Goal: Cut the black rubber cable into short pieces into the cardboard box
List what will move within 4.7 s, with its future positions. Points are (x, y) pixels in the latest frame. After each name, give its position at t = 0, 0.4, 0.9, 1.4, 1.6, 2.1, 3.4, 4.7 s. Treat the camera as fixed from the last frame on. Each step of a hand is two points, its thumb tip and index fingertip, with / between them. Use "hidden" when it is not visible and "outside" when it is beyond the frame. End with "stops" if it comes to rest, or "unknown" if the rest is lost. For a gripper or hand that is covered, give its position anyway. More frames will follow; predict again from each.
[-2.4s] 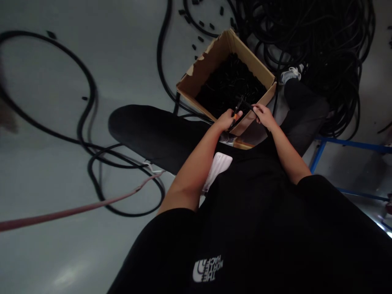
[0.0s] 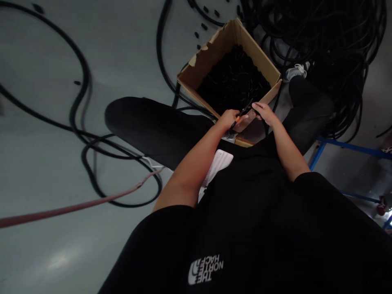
right hand: (243, 97)/(250, 109) (242, 101)/(249, 109) (241, 107)/(251, 108) unknown

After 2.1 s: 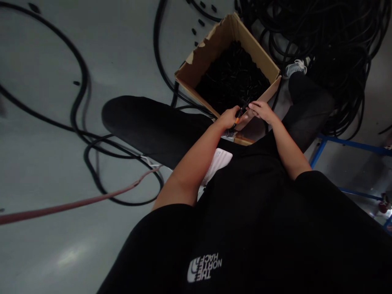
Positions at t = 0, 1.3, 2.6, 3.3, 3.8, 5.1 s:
black and orange scissors: (239, 115) (239, 113) (238, 113) (238, 113) (235, 108) (215, 93)
black rubber cable: (250, 107) (251, 104) (251, 102) (250, 105) (249, 103) (240, 106)
left hand: (251, 117)/(242, 116) (249, 117)/(239, 119) (251, 113)/(241, 115) (250, 115)/(239, 118) (247, 105)/(240, 113) (234, 88)/(231, 97)

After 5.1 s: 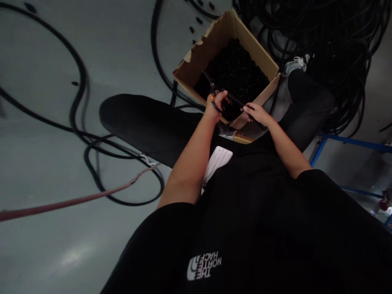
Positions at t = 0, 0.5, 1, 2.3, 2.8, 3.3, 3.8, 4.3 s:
black and orange scissors: (214, 91) (232, 101) (232, 105) (236, 109) stops
black rubber cable: (239, 104) (247, 96) (249, 100) (248, 104) stops
left hand: (233, 86)/(230, 95) (241, 109)/(235, 106) (245, 110)/(236, 112) (245, 113)/(238, 117) (242, 114)/(238, 119) (246, 112)/(239, 121) (250, 109)/(240, 119) (244, 114)/(240, 114)
right hand: (234, 101)/(242, 110) (242, 95)/(245, 103) (248, 99)/(252, 108) (242, 105)/(237, 102) (243, 105)/(239, 103) (243, 103)/(241, 102) (243, 104)/(243, 103) (237, 97)/(239, 102)

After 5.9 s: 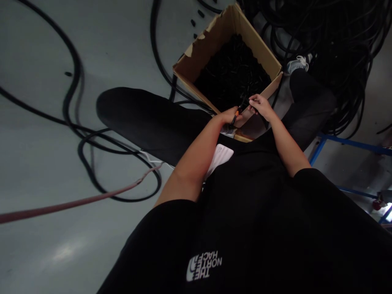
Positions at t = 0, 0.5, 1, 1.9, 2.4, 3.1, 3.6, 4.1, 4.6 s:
black and orange scissors: hidden hidden (238, 111) (239, 110) (240, 111) (232, 99) (227, 94) (231, 96) (237, 102)
black rubber cable: (251, 103) (249, 104) (250, 103) (250, 104) (251, 102) (247, 103) (243, 106) (249, 96) (251, 97)
right hand: (240, 96)/(247, 99) (237, 100)/(247, 102) (239, 99)/(249, 100) (242, 97)/(249, 102) (241, 98)/(249, 103) (242, 103)/(247, 102) (236, 108)/(245, 109) (243, 91)/(249, 99) (245, 85)/(246, 95)

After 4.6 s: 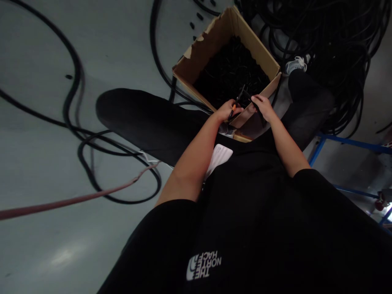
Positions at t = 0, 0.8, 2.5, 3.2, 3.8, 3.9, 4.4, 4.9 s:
left hand: (244, 111)/(238, 107) (237, 116)/(238, 110) unknown
right hand: (243, 86)/(245, 96) (242, 93)/(250, 100) (242, 96)/(250, 102) (245, 101)/(251, 105) (247, 102)/(250, 106) (248, 102)/(250, 106) (249, 99)/(252, 106) (245, 98)/(252, 105)

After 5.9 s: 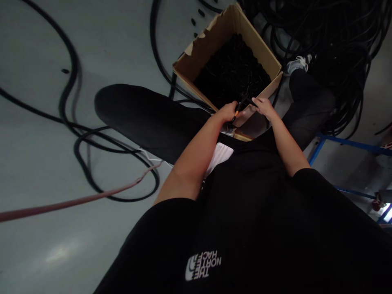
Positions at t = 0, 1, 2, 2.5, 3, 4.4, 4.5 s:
black and orange scissors: (239, 108) (239, 109) (238, 108) (238, 104) (232, 96) (257, 95) (254, 96)
left hand: (247, 115)/(240, 110) (249, 113)/(237, 116) (247, 113)/(236, 115) (251, 105)/(242, 109) (249, 101)/(244, 101) (253, 124)/(249, 120) (255, 122)/(251, 119)
right hand: (244, 95)/(252, 104) (250, 98)/(253, 106) (243, 99)/(250, 103) (241, 88)/(248, 99) (238, 89)/(244, 102) (242, 84)/(241, 89) (243, 84)/(239, 90)

